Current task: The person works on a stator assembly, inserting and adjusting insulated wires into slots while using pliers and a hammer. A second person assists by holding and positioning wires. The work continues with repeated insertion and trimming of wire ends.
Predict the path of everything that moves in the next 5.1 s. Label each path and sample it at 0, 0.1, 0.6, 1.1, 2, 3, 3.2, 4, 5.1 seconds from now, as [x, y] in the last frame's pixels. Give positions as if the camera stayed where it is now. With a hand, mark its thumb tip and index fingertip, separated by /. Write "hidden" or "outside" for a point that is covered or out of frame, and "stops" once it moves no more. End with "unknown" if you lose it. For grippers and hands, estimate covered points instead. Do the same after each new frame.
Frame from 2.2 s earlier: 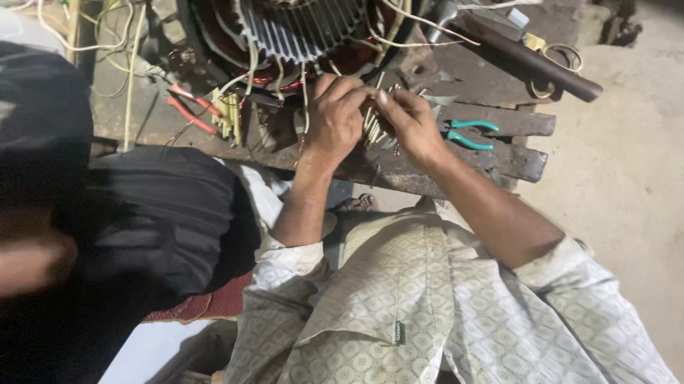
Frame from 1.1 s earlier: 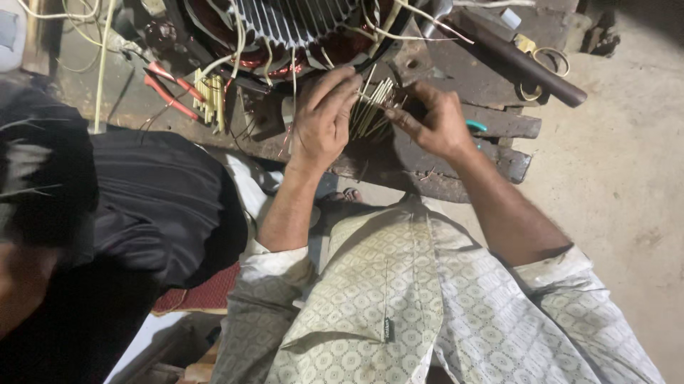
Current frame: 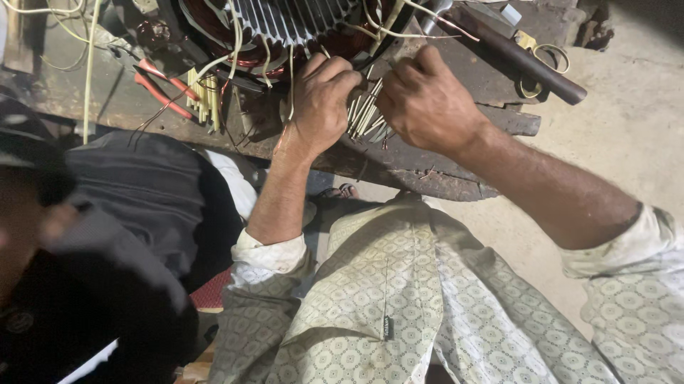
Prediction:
cream-sleeved copper lead wire: [358, 85] [359, 89] [362, 87] [360, 88] [362, 81] [366, 93] [361, 97] [366, 88] [373, 86]
left hand: [343, 80]/[358, 79] [359, 86]/[361, 87] [354, 87]/[358, 83] [349, 85]/[359, 85] [344, 85]/[357, 74] [365, 89]/[362, 89] [362, 93]/[361, 91] [366, 88]/[365, 88] [369, 87]/[363, 86]
right hand: [388, 106]/[403, 99] [440, 68]/[454, 99] [378, 96]/[368, 104] [379, 99]/[392, 91] [375, 96]/[378, 80] [411, 119]/[400, 101] [375, 103]/[369, 94] [428, 120]/[430, 101] [462, 96]/[460, 88]

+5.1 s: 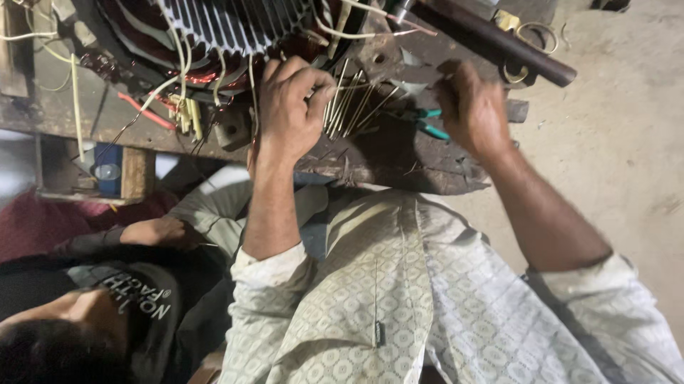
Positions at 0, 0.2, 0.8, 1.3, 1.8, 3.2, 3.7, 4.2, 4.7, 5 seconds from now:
cream-sleeved copper lead wire: [340, 87] [331, 92] [331, 97] [333, 101] [336, 100] [338, 97] [340, 93] [340, 86] [341, 84] [348, 84]
left hand: [333, 90]/[327, 90] [333, 91]/[326, 89] [331, 95]/[326, 94] [329, 96]/[322, 93] [331, 98]/[326, 95] [333, 96]/[329, 96] [335, 90]/[331, 93] [320, 101]/[327, 87] [324, 95]/[330, 88] [339, 90]/[333, 88]
right hand: [435, 89]/[434, 81] [369, 129]/[367, 133] [395, 115]/[396, 119] [394, 113]/[402, 116] [382, 125]/[392, 115] [383, 114]/[402, 127] [388, 108]/[386, 118] [346, 104]/[350, 87] [356, 108]/[356, 96] [422, 97]/[427, 84]

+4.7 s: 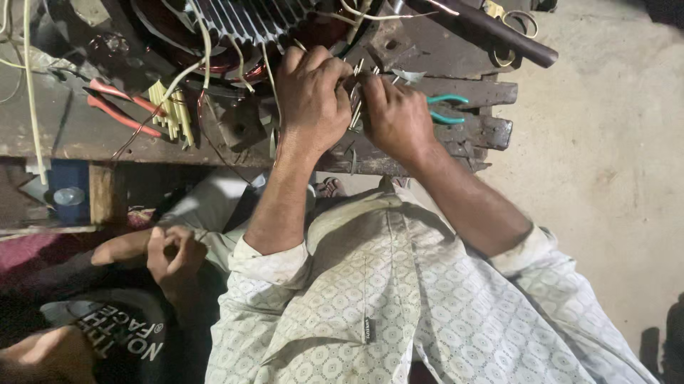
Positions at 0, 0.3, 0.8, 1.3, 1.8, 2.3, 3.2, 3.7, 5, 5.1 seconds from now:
cream-sleeved copper lead wire: [348, 75] [354, 74] [354, 91] [353, 102] [325, 73] [317, 54] [315, 60] [339, 54] stops
cream-sleeved copper lead wire: [274, 89] [274, 89] [274, 89] [274, 89] [274, 89] [274, 89] [274, 89] [274, 89] [305, 76] [305, 75]
left hand: [337, 85]/[344, 76] [354, 77]/[349, 75] [351, 89]/[352, 86] [346, 91]/[350, 91] [307, 71]/[313, 67] [294, 73]/[299, 65] [340, 89]/[342, 74] [320, 123]/[318, 107] [319, 86]/[323, 83] [313, 84]/[321, 81]
right hand: [369, 96]/[370, 84] [433, 81]/[437, 68] [426, 98]/[423, 86] [390, 143]/[387, 136] [399, 125]/[398, 124] [413, 107]/[403, 101] [399, 124]/[393, 116] [379, 154]/[369, 148] [345, 98]/[335, 99] [336, 94]/[329, 94]

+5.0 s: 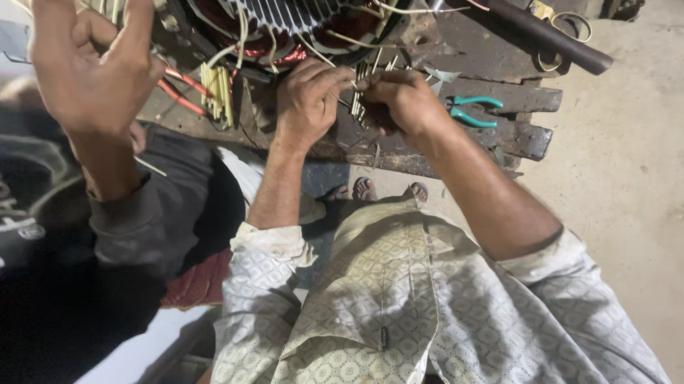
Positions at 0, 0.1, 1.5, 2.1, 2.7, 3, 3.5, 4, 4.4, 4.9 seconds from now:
left hand: [347, 78]/[351, 75] [341, 76]/[349, 73] [351, 80]/[349, 76] [348, 78]/[348, 74] [350, 81]/[347, 77] [348, 82]/[348, 76] [346, 85]/[343, 79] [345, 86]/[343, 79] [332, 88]/[342, 76] [344, 85]/[344, 77]
right hand: [370, 90]/[361, 91] [362, 86]/[357, 86] [375, 97]/[369, 91] [375, 104]/[371, 89] [407, 113]/[407, 101] [376, 95]/[370, 90] [382, 94]/[374, 87] [361, 107]/[372, 111] [346, 92]/[367, 98] [353, 94]/[352, 100]

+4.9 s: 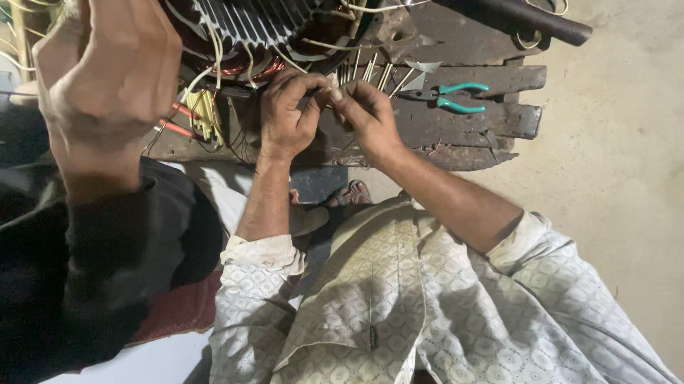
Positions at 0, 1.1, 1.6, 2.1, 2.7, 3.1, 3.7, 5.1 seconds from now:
right hand: [337, 97]/[337, 104] [347, 101]/[357, 87] [366, 104]/[362, 108] [339, 95]/[335, 95] [343, 104]/[341, 85] [378, 115]/[372, 88] [375, 108]/[375, 80] [378, 119]/[392, 121]

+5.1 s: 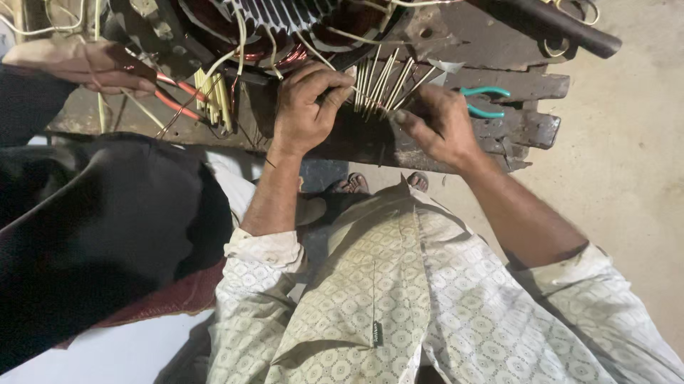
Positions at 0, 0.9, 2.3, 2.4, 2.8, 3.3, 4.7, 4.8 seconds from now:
left hand: [350, 87]/[347, 81] [350, 87]/[349, 80] [351, 88]/[350, 84] [352, 90]/[349, 86] [357, 87]/[351, 83] [324, 90]/[340, 72] [348, 87]/[348, 80] [347, 88]/[347, 81]
right hand: [395, 117]/[408, 120] [395, 136]/[402, 121] [377, 96]/[368, 89] [362, 95]/[358, 95] [401, 128]/[394, 105] [362, 97]/[360, 79] [414, 103]/[410, 98] [387, 113]/[385, 114]

